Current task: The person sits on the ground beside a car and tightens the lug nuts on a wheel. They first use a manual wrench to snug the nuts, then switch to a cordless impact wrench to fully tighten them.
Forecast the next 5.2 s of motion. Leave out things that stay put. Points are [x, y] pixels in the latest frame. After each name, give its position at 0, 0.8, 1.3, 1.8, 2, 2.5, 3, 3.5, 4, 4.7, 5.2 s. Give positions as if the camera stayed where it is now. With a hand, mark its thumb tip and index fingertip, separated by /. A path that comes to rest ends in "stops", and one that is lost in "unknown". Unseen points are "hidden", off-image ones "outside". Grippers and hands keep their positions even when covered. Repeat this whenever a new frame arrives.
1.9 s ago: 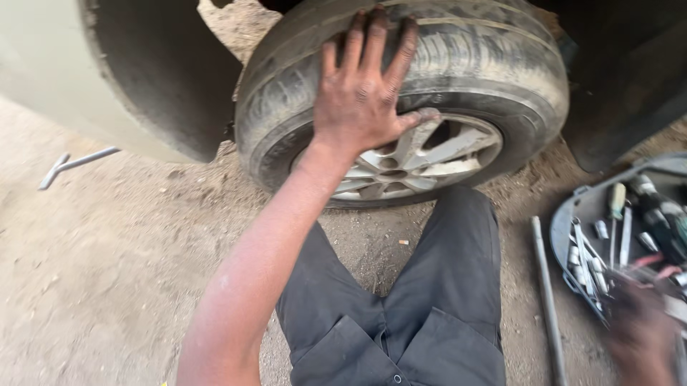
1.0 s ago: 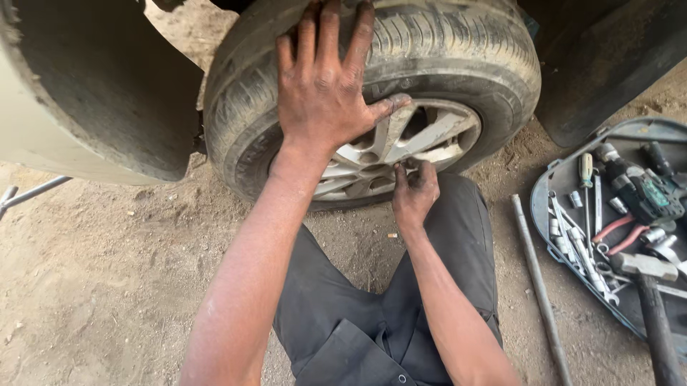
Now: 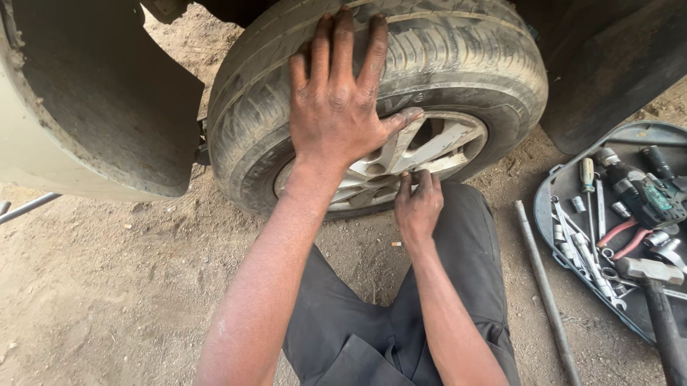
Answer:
metal lug nut: hidden [387, 195] [374, 177] [373, 172] [375, 174] [376, 173] [380, 176] [367, 173] [371, 169] stops
left hand: [422, 113]/[377, 22] [420, 118]/[376, 24] [417, 121]/[375, 28] [421, 122]/[378, 31] [420, 124]/[377, 31] [415, 120]/[375, 27] [408, 123]/[369, 26] [393, 120]/[351, 28] [371, 114]/[346, 31] [419, 116]/[373, 27] [411, 113]/[366, 20]
right hand: [405, 175]/[412, 178] [382, 199]/[388, 189] [372, 181]/[383, 173] [372, 175]/[380, 178] [375, 170]/[382, 175] [376, 170]/[374, 170] [377, 170]/[379, 172] [364, 171]/[364, 176] [474, 221]/[465, 202] [599, 267]/[615, 264] [376, 197]/[377, 196]

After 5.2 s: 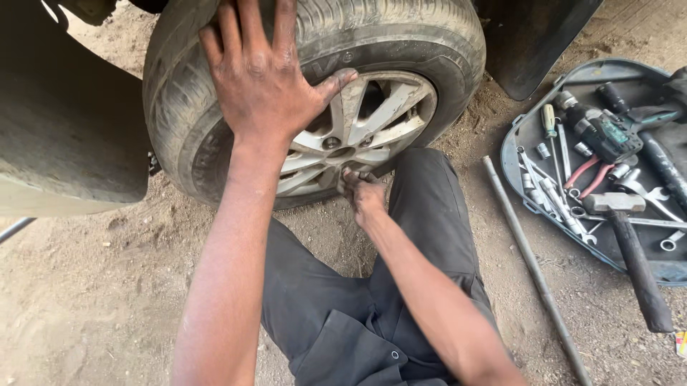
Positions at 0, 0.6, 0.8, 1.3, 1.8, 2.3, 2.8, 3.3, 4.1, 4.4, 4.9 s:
blue-grey plastic tool tray: [612, 166] [612, 166] [612, 166] [612, 166] [612, 166] [612, 166] [612, 166] [612, 166] [612, 166] [614, 194] [614, 216]
long steel bar: [535, 270] [535, 270] [535, 270] [535, 270] [535, 270] [535, 270] [535, 270] [535, 270] [535, 270] [528, 251] [534, 327]
left hand: [351, 73]/outside [343, 79]/outside [343, 77]/outside [346, 76]/outside [337, 83]/outside [332, 79]/outside [327, 76]/outside [320, 80]/outside [319, 87]/outside [333, 85]/[276, 7] [308, 96]/[256, 11]
right hand: [348, 172]/[349, 171] [345, 165]/[349, 165] [344, 167]/[349, 166] [348, 164]/[344, 169] [345, 166]/[347, 162] [346, 163]/[348, 162] [347, 159]/[337, 164] [355, 159]/[358, 157] [575, 252]/[572, 246] [546, 267]/[545, 259] [528, 308]/[542, 306]

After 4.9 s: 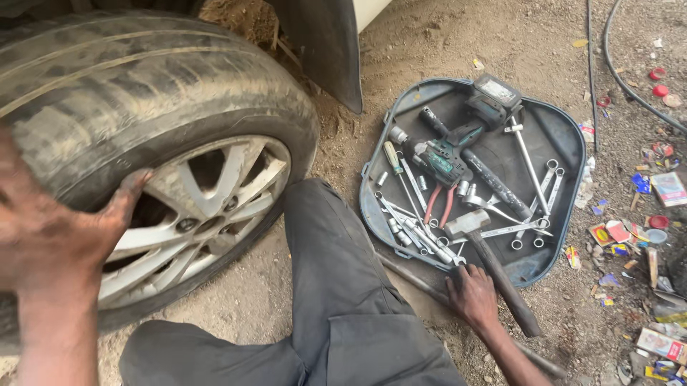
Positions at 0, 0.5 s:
long steel bar: [451, 302] [456, 322]
left hand: [126, 193]/outside [121, 160]/[28, 141]
right hand: [448, 282]/[458, 274] [447, 270]/[454, 260]

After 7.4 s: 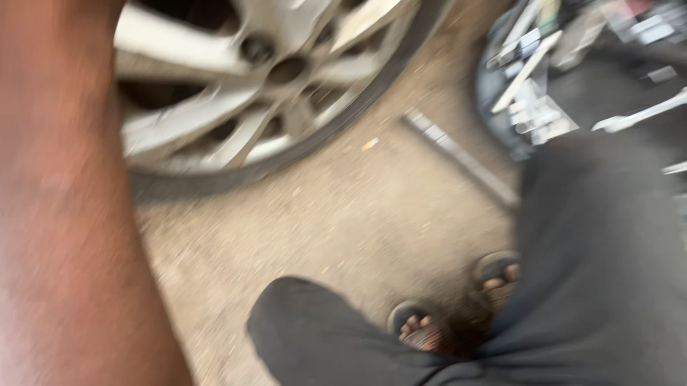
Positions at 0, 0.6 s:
blue-grey plastic tool tray: [601, 86] outside
right hand: [542, 193]/[542, 177] [591, 186]/[583, 172]

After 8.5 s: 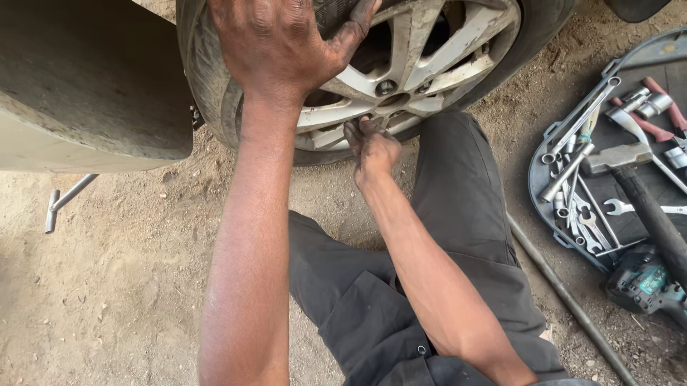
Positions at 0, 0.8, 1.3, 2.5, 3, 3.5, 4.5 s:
cordless impact wrench: [649, 287] [649, 287] [649, 287] outside outside stops
large chrome socket: [655, 105] [655, 105] [655, 105] [655, 105] [655, 105] [655, 105] outside
right hand: [366, 120]/[362, 119] [368, 121]/[353, 123] [364, 120]/[350, 123] [644, 304]/[670, 292] outside [682, 153]/[672, 130] outside

